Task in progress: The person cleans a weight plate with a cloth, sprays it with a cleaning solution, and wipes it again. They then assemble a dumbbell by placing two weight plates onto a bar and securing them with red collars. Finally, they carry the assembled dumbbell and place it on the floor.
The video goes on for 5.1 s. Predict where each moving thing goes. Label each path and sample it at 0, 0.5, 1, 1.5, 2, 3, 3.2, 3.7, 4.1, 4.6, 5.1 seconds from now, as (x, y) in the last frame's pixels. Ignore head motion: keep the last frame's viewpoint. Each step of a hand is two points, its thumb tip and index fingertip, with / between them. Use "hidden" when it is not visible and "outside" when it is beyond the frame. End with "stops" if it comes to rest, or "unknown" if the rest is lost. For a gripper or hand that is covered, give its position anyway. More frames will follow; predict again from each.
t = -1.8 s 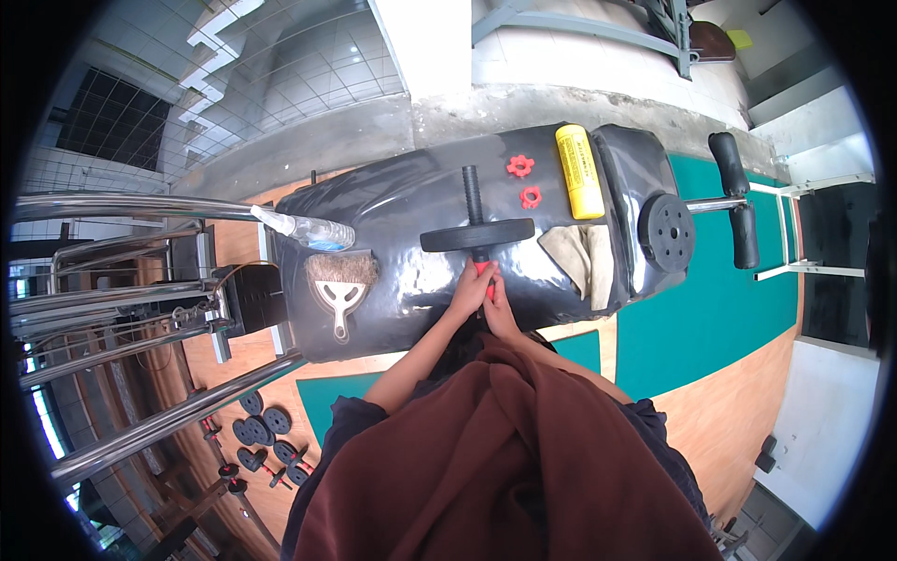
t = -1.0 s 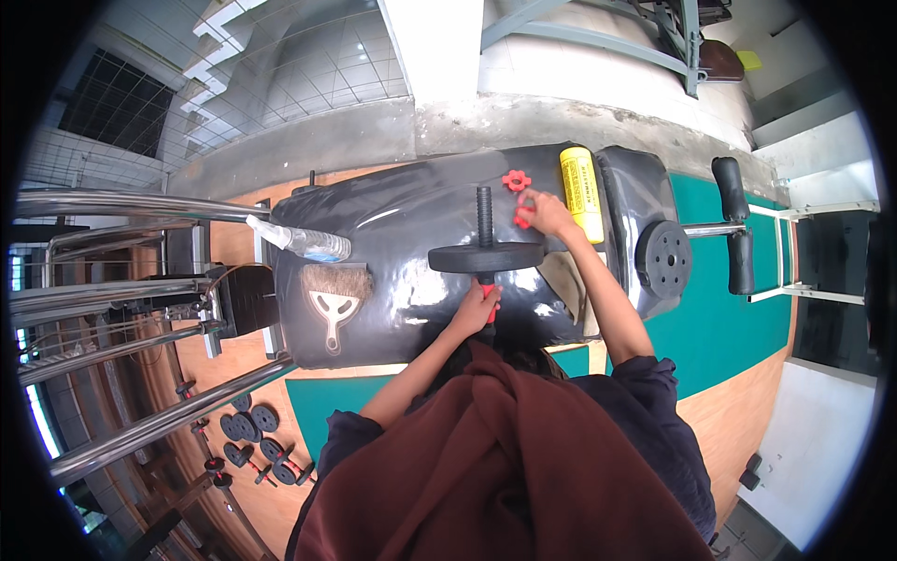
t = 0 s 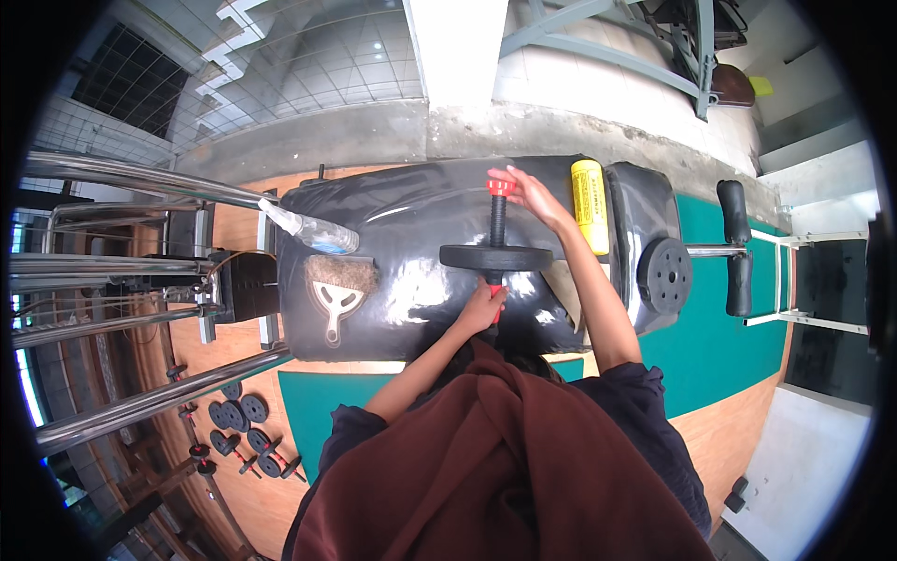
red star-shaped collar: (499, 187) (494, 194) (493, 199) (493, 207) (492, 214) (489, 220) (489, 221) (487, 227) (486, 231) (488, 234) (500, 249)
right hand: (507, 169)/(492, 171) (521, 163)/(515, 160) (511, 173)/(515, 167) (520, 176)/(522, 172) (516, 180)/(520, 176) (500, 184)/(514, 172) (494, 191)/(504, 185) (504, 184)/(514, 178) (510, 180)/(517, 178) (490, 233)/(497, 205) (491, 240)/(493, 214)

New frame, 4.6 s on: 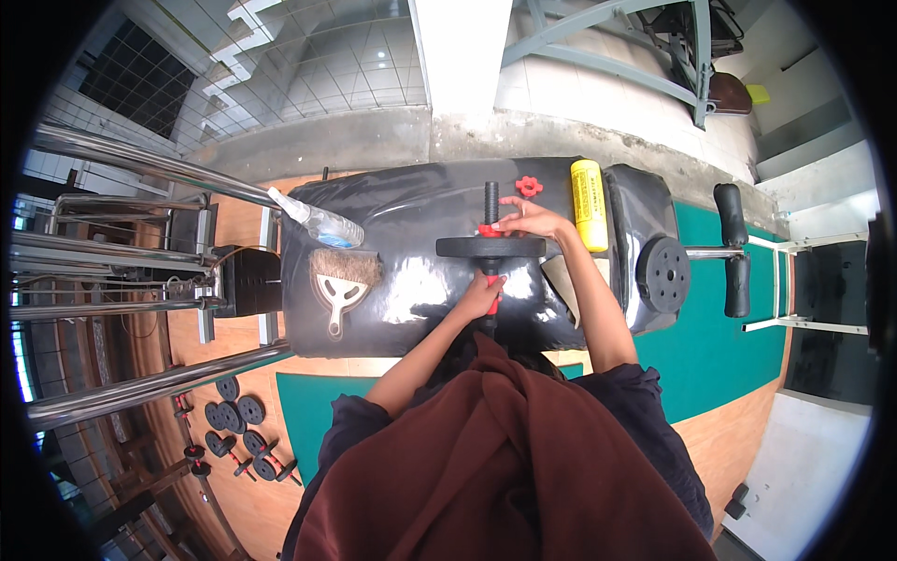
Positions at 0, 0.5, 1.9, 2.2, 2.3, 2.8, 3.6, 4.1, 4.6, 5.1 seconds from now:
black dumbbell bar with red grip: (492, 283) (498, 300) (492, 289) (491, 291) (491, 292) (492, 291) (493, 296) (486, 307) (499, 292) (504, 275)
black weight plate: (491, 247) (500, 266) (492, 260) (490, 261) (489, 261) (490, 259) (487, 266) (475, 264) (457, 254) (453, 250)
red star-shaped collar: (491, 231) (502, 245) (491, 240) (490, 243) (489, 242) (491, 240) (485, 242) (472, 246) hidden hidden
left hand: (503, 277)/(492, 278) (506, 290)/(502, 293) (503, 281)/(501, 282) (503, 282)/(501, 284) (502, 281)/(500, 283) (502, 281)/(500, 286) (499, 289)/(494, 287) (490, 277)/(492, 281) (492, 271)/(488, 267) (454, 260)/(444, 230)
right hand: (492, 229)/(499, 204) (494, 236)/(495, 212) (494, 239)/(491, 210) (495, 241)/(494, 208) (489, 243)/(495, 209) (495, 241)/(492, 218) (480, 245)/(504, 220) (484, 227)/(497, 211) (507, 317)/(513, 300) (522, 295)/(521, 277)

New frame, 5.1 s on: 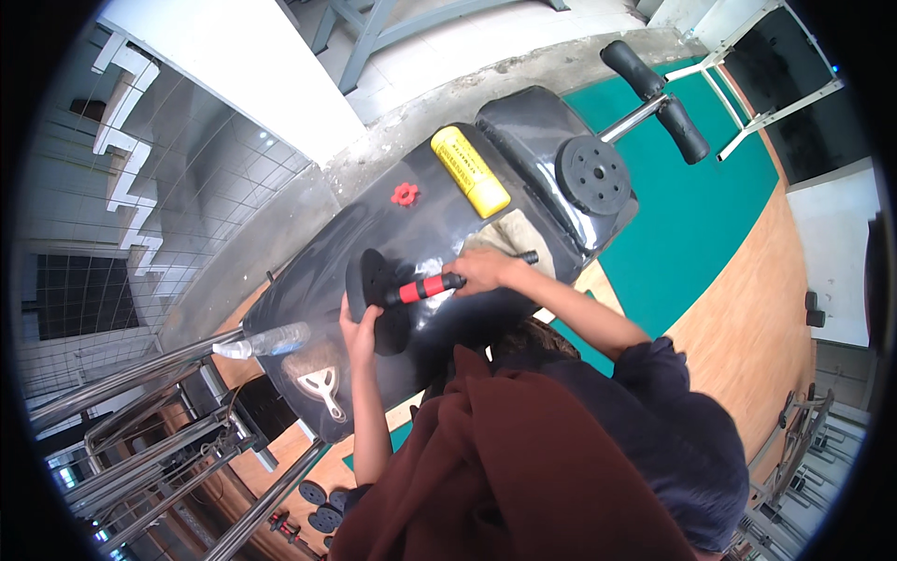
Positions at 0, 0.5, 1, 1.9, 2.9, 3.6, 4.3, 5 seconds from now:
black dumbbell bar with red grip: (432, 286) (435, 286) (442, 276) (450, 287) (418, 279) (420, 285) (415, 273) (416, 274)
black weight plate: (373, 297) (378, 303) (385, 299) (397, 312) (367, 306) (370, 313) (372, 293) (370, 292)
left hand: (377, 306)/(356, 285) (381, 319)/(359, 290) (397, 309)/(360, 277) (422, 312)/(361, 293) (381, 289)/(330, 277) (393, 303)/(334, 294) (381, 277)/(344, 262) (390, 286)/(335, 264)
right hand: (458, 293)/(449, 276) (570, 199)/(582, 180) (504, 246)/(502, 230) (486, 274)/(473, 254) (454, 275)/(435, 253) (453, 288)/(437, 254) (436, 273)/(419, 256) (443, 278)/(427, 250)

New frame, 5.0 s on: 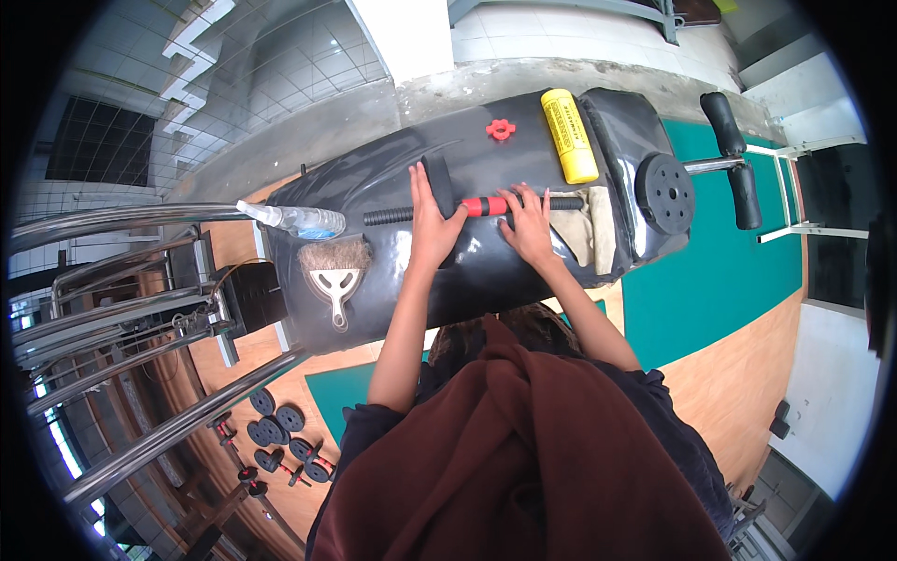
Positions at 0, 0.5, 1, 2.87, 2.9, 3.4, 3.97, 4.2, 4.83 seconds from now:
black dumbbell bar with red grip: (488, 206) (491, 204) (495, 203) (490, 218) (488, 219) (466, 211) (464, 217) (478, 214) (470, 215)
black weight plate: (440, 203) (439, 207) (443, 203) (426, 221) (425, 221) (414, 219) (407, 220) (418, 217) (418, 220)
black weight plate: (666, 194) (666, 194) (666, 194) (669, 199) (671, 199) (650, 205) (599, 207) (602, 214) (590, 200)
left hand: (463, 206)/(416, 162) (445, 203)/(438, 159) (437, 200)/(440, 157) (516, 220)/(525, 200) (511, 222)/(518, 203) (491, 216)/(489, 207) (484, 222)/(487, 215) (492, 221)/(495, 217) (496, 227)/(492, 218)
right hand: (504, 223)/(502, 190) (542, 229)/(553, 199) (573, 228)/(576, 203) (650, 218)/(673, 181) (654, 215)/(674, 180) (656, 226)/(654, 189) (610, 224)/(603, 192) (616, 226)/(608, 212) (576, 210)/(601, 177)

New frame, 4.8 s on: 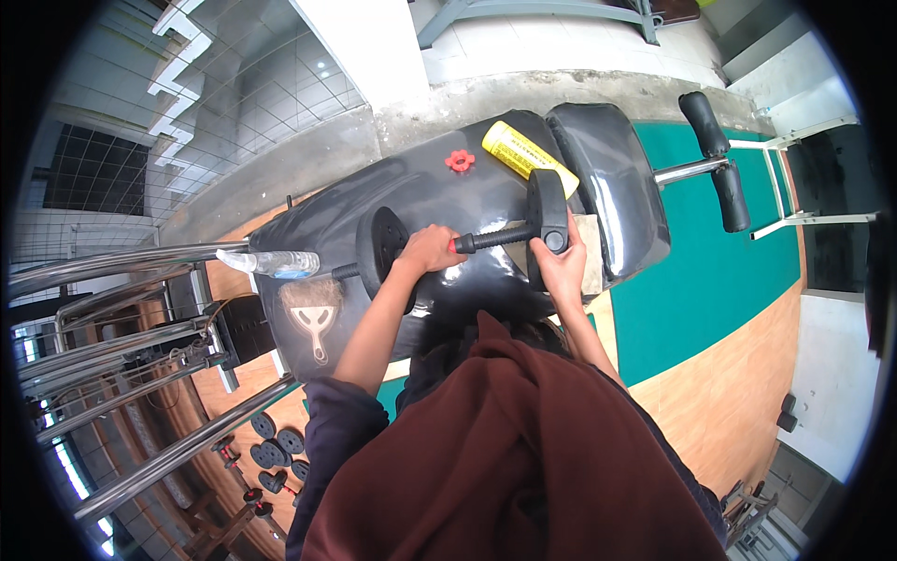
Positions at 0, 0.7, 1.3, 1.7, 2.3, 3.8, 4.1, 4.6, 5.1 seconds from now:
black dumbbell bar with red grip: (435, 250) (416, 259) (418, 261) (415, 254) (409, 249) stops
black weight plate: (384, 258) (363, 270) (372, 274) (367, 269) stops
black weight plate: (548, 229) (444, 236) (461, 243) (460, 243) (455, 239) stops
red star-shaped collar: (460, 161) (460, 161) (462, 172) (533, 212) (524, 214) (502, 214) (496, 215) (489, 220) (479, 222)
left hand: (460, 260)/(457, 251) (440, 267)/(435, 252) (444, 265)/(437, 258) (441, 260)/(432, 253) (435, 254)/(427, 246) stops
right hand: (533, 240)/(560, 203) (446, 264)/(465, 217) (465, 182)/(454, 171) (532, 201)/(523, 190) (523, 199)/(518, 202) (532, 204)/(530, 199) (532, 205)/(528, 199) (529, 216)/(511, 205) (515, 214)/(515, 206)

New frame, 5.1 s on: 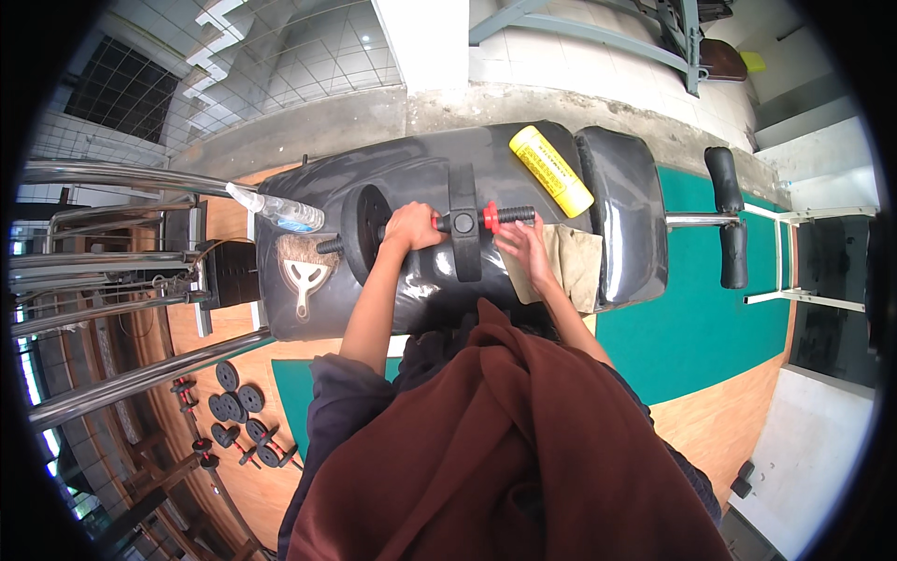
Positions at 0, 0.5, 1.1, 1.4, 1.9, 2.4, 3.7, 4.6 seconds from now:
right hand: (527, 218)/(527, 211) (501, 235)/(506, 221) (487, 213)/(486, 202) (484, 222)/(485, 213) (484, 217)/(500, 219) (474, 206)/(492, 234) (498, 237)/(498, 210) (497, 230)/(495, 217)

